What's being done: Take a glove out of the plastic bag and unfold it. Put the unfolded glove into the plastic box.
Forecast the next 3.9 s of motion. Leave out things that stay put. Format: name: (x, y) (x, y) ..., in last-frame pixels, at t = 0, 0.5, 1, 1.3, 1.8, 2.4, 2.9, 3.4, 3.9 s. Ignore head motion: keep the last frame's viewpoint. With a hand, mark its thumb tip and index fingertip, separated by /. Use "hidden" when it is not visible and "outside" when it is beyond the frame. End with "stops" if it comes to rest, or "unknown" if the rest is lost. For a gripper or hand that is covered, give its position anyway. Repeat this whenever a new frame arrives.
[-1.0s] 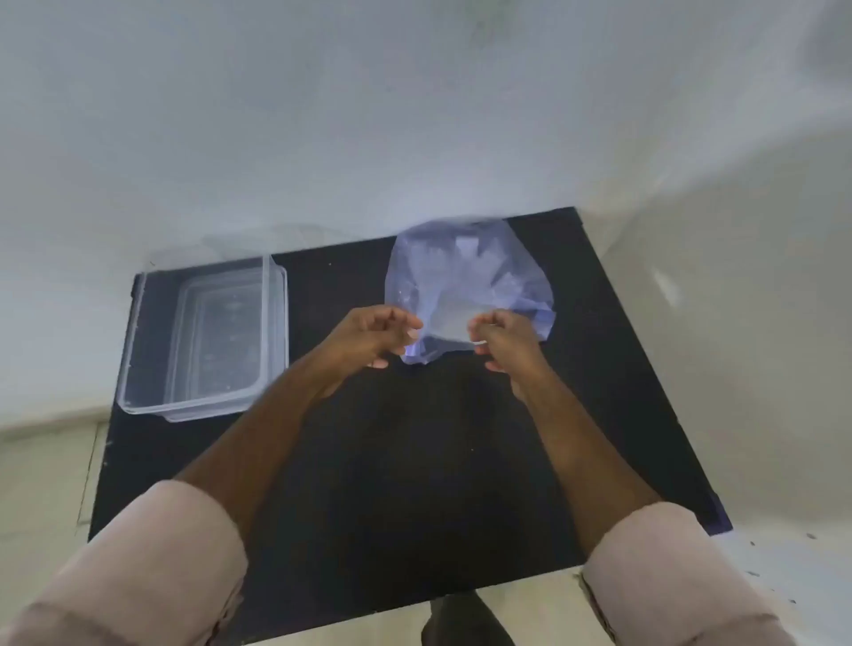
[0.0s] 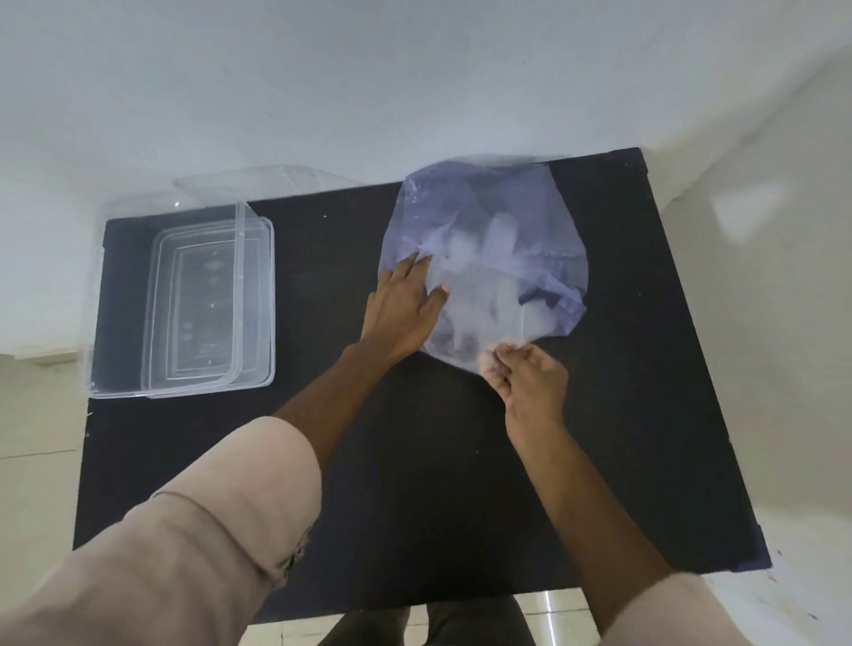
clear disposable plastic glove: (482, 296) (421, 452) (382, 485) (382, 478) (395, 455) (462, 419) (436, 495) (373, 361) (258, 342)
clear disposable plastic glove: (482, 298) (421, 455) (381, 490) (378, 491) (379, 484) (393, 472) stops
left hand: (442, 286)/(427, 256) (312, 470)/(322, 473) (310, 523)/(312, 536) (309, 513)/(315, 522) (366, 587)/(352, 518) (361, 587)/(359, 513) (365, 539)/(387, 450) (297, 308)/(317, 288) (29, 216)/(93, 237)
right hand: (499, 347)/(500, 345) (432, 520)/(431, 523) (385, 555)/(412, 549) (302, 553)/(350, 506) (374, 495)/(385, 496) (476, 407)/(481, 401) (429, 486)/(435, 479) (475, 305)/(466, 311) (218, 209)/(210, 227)

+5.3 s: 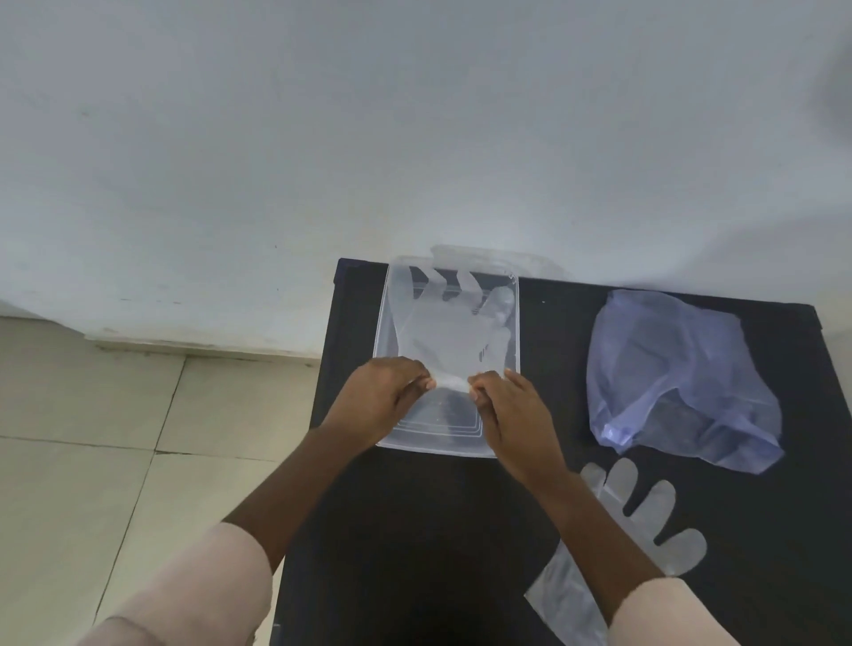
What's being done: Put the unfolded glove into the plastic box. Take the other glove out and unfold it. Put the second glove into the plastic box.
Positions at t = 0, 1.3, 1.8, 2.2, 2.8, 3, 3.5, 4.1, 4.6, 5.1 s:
clear disposable plastic glove: (449, 330) (449, 380) (449, 380) (449, 380) (449, 380) (449, 380) (449, 380) (449, 380) (449, 380) hidden
clear disposable plastic glove: (615, 546) (615, 546) (609, 555) (617, 554) (636, 565) (649, 574) (547, 503) (450, 251) (448, 313) (443, 360)
left hand: (429, 384)/(426, 382) (601, 542)/(605, 530) (555, 615)/(565, 604) outside/(581, 579) (655, 604)/(648, 586) (677, 601)/(673, 586) (597, 452)/(594, 447) (425, 180)/(435, 184) (418, 305)/(419, 312) (430, 394)/(413, 380)
right hand: (474, 395)/(473, 390) (644, 561)/(635, 553) outside outside (717, 640)/(723, 606) (753, 625)/(740, 608) (668, 465)/(650, 473) (510, 188)/(488, 193) (488, 312)/(479, 314) (471, 406)/(474, 403)

